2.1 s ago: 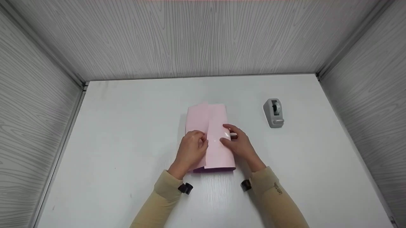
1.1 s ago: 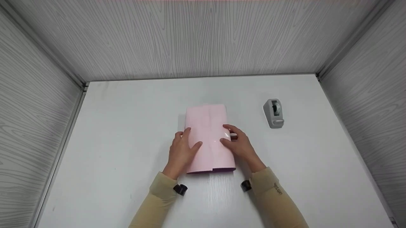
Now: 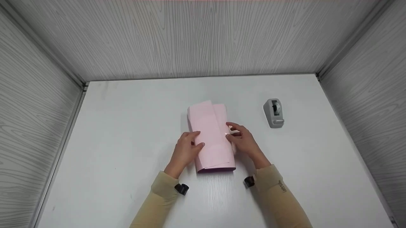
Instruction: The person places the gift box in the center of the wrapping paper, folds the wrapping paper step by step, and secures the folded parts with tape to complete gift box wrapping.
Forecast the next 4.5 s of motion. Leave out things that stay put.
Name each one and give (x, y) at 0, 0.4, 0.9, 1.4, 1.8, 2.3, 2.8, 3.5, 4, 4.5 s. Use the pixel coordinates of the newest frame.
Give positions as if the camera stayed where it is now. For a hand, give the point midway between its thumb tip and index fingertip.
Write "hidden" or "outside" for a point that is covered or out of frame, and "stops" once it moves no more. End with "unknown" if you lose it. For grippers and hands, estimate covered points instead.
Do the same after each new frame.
left hand: (199, 135) (201, 135) (197, 129) (198, 128) (192, 120) (201, 125) (195, 122) (171, 131) (191, 125) (206, 124)

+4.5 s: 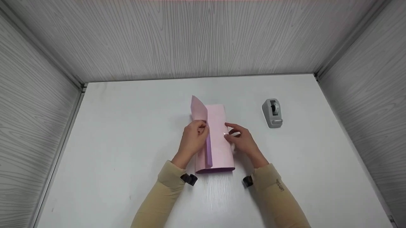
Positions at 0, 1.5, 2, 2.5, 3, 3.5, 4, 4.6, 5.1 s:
left hand: (205, 124) (207, 128) (211, 130) (210, 128) (210, 128) (212, 132) (204, 129) (198, 131) (197, 130)

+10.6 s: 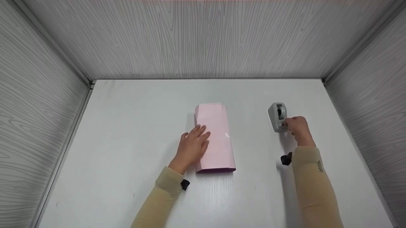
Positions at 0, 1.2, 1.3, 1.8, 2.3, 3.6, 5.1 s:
piece of clear tape: hidden (284, 129) (284, 130) (285, 129) (286, 132) (236, 131) (223, 129)
right hand: (284, 118) (286, 126) (285, 127) (284, 129) (285, 130) (235, 131) (222, 126)

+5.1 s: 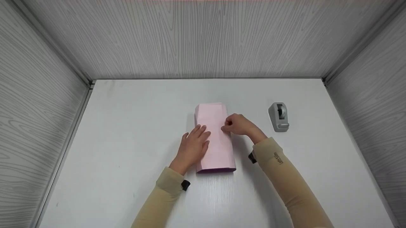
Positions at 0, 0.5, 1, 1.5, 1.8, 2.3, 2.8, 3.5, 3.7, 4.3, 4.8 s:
left hand: (207, 133) (206, 134) (206, 134) (206, 134) (206, 134) (206, 134) (206, 133) (206, 133) (205, 133) (202, 142) (202, 135)
right hand: (222, 126) (224, 126) (225, 126) (228, 129) (229, 130) (227, 130) (227, 130) (237, 130) (230, 136) (223, 145) (224, 137)

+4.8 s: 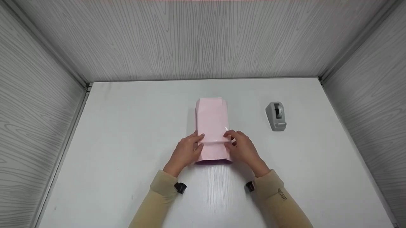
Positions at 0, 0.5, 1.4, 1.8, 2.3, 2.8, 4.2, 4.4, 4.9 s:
right hand: (222, 138) (223, 136) (222, 137) (222, 137) (223, 136) (222, 136) (229, 147) (229, 148) (230, 154)

